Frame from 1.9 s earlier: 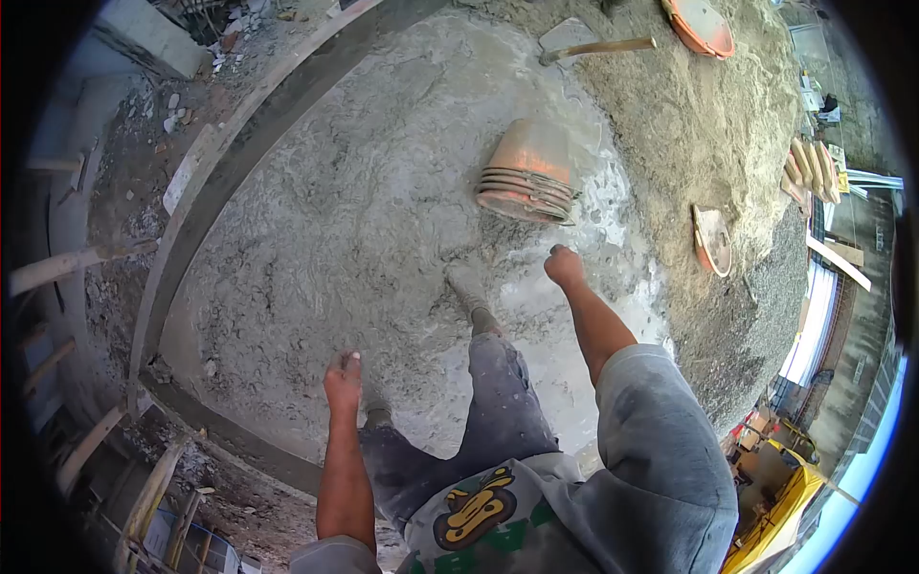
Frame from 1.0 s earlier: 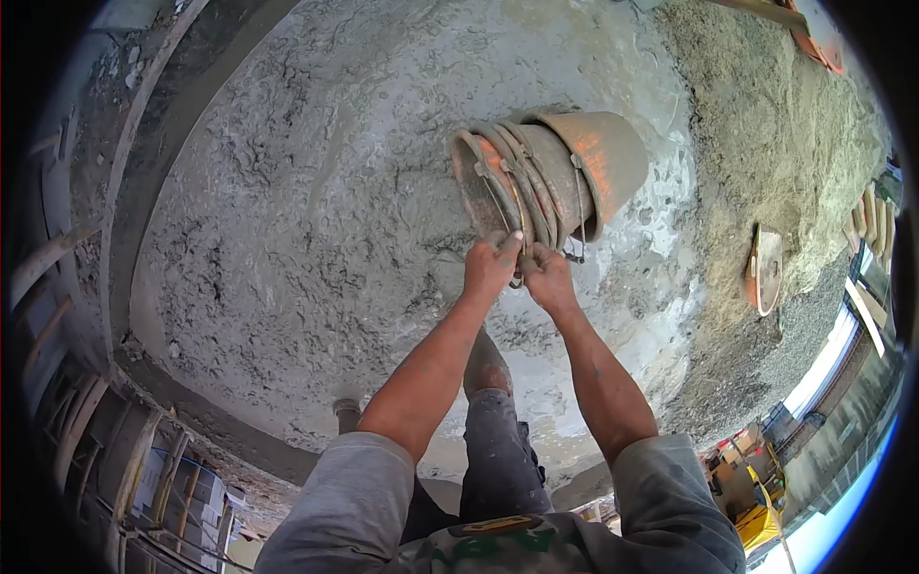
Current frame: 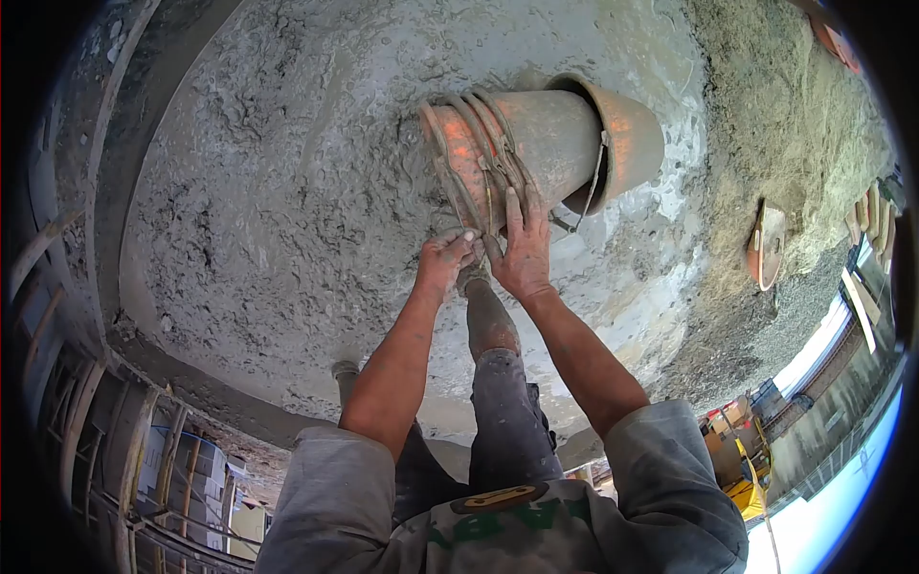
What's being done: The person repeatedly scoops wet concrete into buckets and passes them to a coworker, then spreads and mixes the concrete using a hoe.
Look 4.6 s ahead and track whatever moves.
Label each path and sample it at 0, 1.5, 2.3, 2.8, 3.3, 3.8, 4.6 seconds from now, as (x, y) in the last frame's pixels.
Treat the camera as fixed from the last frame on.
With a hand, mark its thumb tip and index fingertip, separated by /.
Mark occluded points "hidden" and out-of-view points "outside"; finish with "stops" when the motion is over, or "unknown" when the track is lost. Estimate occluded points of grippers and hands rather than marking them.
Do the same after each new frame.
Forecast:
cement-caked orange bucket with wire handle: (459, 165) (391, 239) outside (364, 104) (262, 303) (267, 293) outside
cement-caked bucket with yellow handle: (484, 158) (564, 286) stops
gray cement-coated bucket with orange rim: (503, 152) (575, 278) stops
gray cement-coated bucket: (546, 146) (589, 261) stops
left hand: (472, 235)/(476, 234) (331, 261)/(342, 254) (491, 14)/(501, 39) (338, 227)/(352, 241) (254, 396)/(267, 401) (256, 376)/(276, 382) outside
right hand: (491, 240)/(522, 189) (493, 288)/(538, 254) (586, 17)/outside (412, 154)/(418, 116) (308, 335)/(310, 310) (323, 276)/(327, 260) (212, 559)/(214, 555)

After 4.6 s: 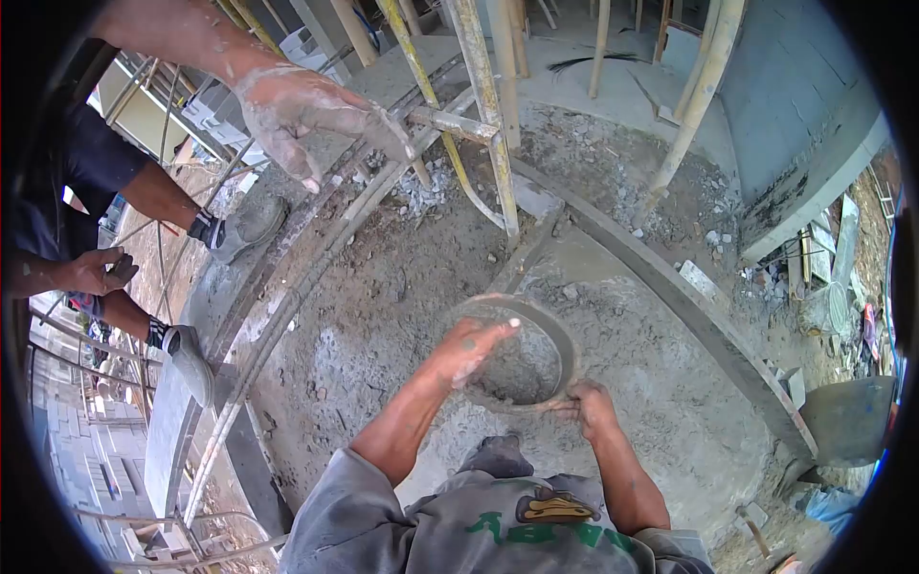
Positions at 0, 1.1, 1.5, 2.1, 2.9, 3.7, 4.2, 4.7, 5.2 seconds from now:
cement-stained orange bucket with metal handle: (643, 551) (643, 551) (642, 553) (664, 519) (712, 484) (602, 396) (551, 390) (517, 358) (371, 228)
left hand: (516, 324)/(495, 348) (667, 464)/(677, 452) (646, 510)/(646, 503) (677, 498)/(665, 492) (702, 459)/(693, 462) (573, 393)/(564, 399) (581, 384)/(566, 386) (487, 309)/(483, 316) (228, 113)/(230, 116)
right hand: (574, 388)/(567, 388) (610, 572)/(607, 573) (641, 564)/(656, 557) (674, 546)/(676, 544) (694, 494)/(705, 502) (577, 422)/(590, 418) (563, 425)/(562, 426) (566, 391)/(573, 386) (430, 246)/(435, 242)

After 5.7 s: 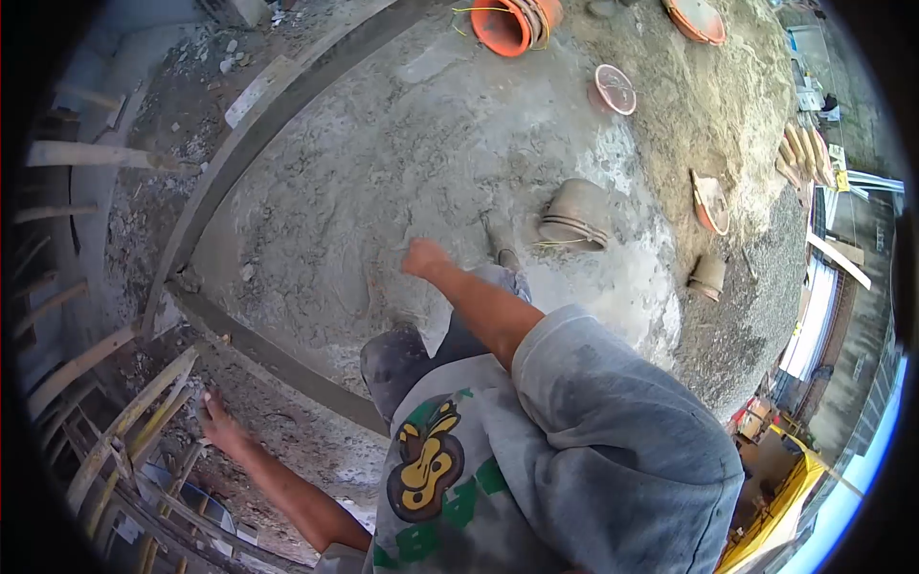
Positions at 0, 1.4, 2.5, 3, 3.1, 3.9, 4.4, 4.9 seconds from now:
cement-caked bucket with yellow handle: (572, 232) (406, 205) (409, 70) (335, 173) (336, 196) (348, 249) (293, 355) outside
left hand: (207, 403)/(205, 397) (400, 171)/(409, 180) (366, 114)/(372, 128) (313, 265)/(322, 275) (306, 281)/(316, 291) (310, 287)/(330, 295) (220, 423)/(242, 425) unknown
right hand: (410, 263)/(411, 256) (430, 198)/(436, 181) (411, 100)/(423, 76) (350, 220)/(344, 192) (353, 241)/(349, 216) (372, 228)/(374, 225) (297, 332)/(304, 326) outside

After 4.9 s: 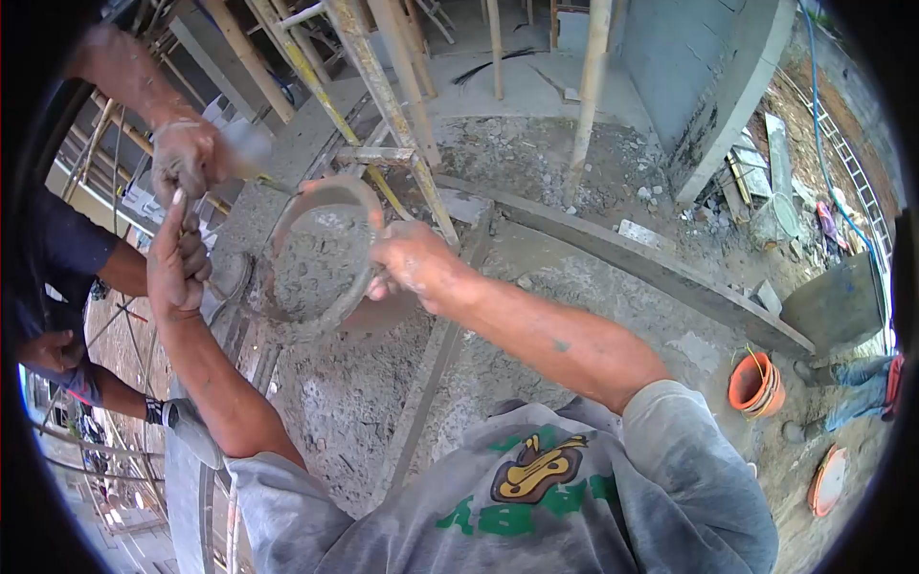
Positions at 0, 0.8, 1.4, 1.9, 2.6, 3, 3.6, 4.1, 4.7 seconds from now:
gray cement-coated bucket with orange rim: (684, 411) (684, 411) (685, 420) (669, 449) (661, 437) (660, 434) (655, 442) (647, 409) (677, 426)
gray cement-coated bucket: (679, 427) (679, 427) (686, 439) (666, 452) (662, 447) (664, 446) (669, 448) (694, 476) (694, 476)
left hand: (177, 202)/(191, 222) (594, 378)/(586, 372) (686, 415)/(676, 417) (695, 438)/(683, 438) (667, 445)/(654, 448) (664, 444)/(654, 446) (657, 440)/(651, 443) (652, 427)/(641, 427) (701, 446)/(698, 445)
right hand: (380, 258)/(377, 264) (662, 433)/(661, 438) (684, 438)/(681, 437) (684, 467)/(679, 468) (668, 450)/(671, 450) (668, 450)/(673, 447) (677, 456)/(682, 453) (706, 474)/(721, 471) (686, 450)/(677, 454)

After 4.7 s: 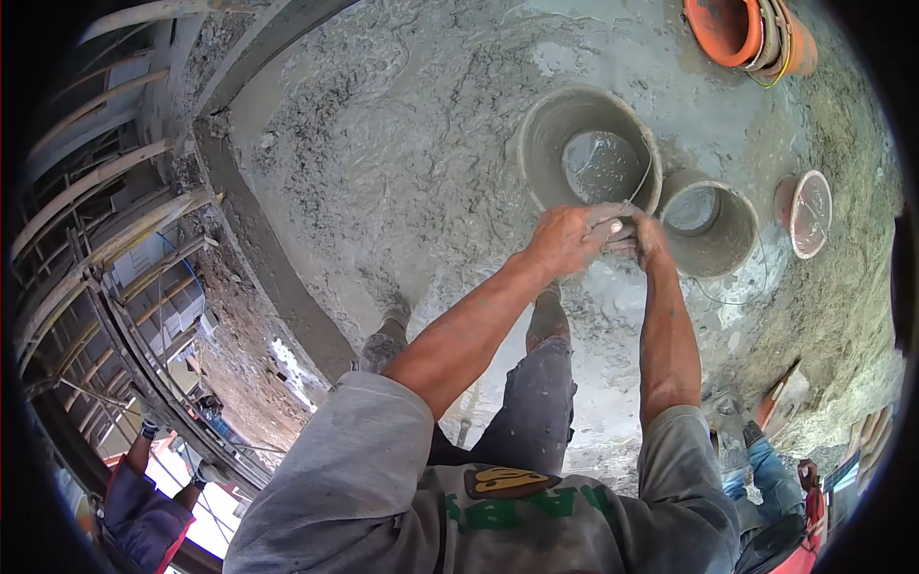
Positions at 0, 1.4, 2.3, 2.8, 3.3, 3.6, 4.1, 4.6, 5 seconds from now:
gray cement-coated bucket with orange rim: (590, 155) (242, 277) (119, 452) (105, 421) hidden hidden hidden hidden hidden
gray cement-coated bucket: (708, 225) (708, 225) (708, 225) (708, 225) (708, 225) (708, 225) (618, 182) (549, 142) (374, 77)
left hand: (614, 221)/(613, 213) (267, 298)/(279, 307) (102, 465)/(105, 462) (96, 450)/(96, 455) (250, 340)/(254, 322) (484, 257)/(480, 246) (624, 125)/(601, 77) (514, 157)/(501, 163) (346, 131)/(352, 149)
right hand: (626, 206)/(622, 214) (345, 274)/(359, 250) (116, 419)/(113, 401) (259, 362)/(276, 353) (576, 374)/(572, 376) (660, 256)/(636, 257) (613, 240)/(626, 232) (560, 198)/(577, 188) (392, 96)/(401, 62)

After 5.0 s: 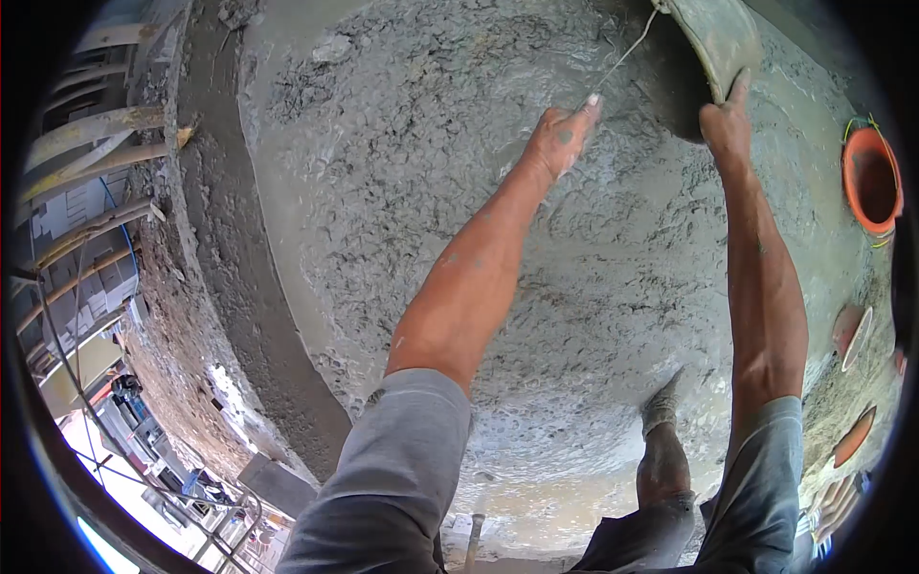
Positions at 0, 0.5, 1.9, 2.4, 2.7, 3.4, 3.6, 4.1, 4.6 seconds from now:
gray cement-coated bucket: (696, 60) (456, 190) hidden hidden hidden hidden hidden hidden hidden
stack of orange buckets with yellow handles: (872, 179) (872, 179) (872, 179) (872, 179) (872, 179) (872, 179) (872, 179) (873, 184) (841, 168)
left hand: (593, 103)/(580, 145) (413, 385)/(424, 416) unknown
right hand: (709, 110)/(748, 80) (513, 282)/(539, 210) unknown

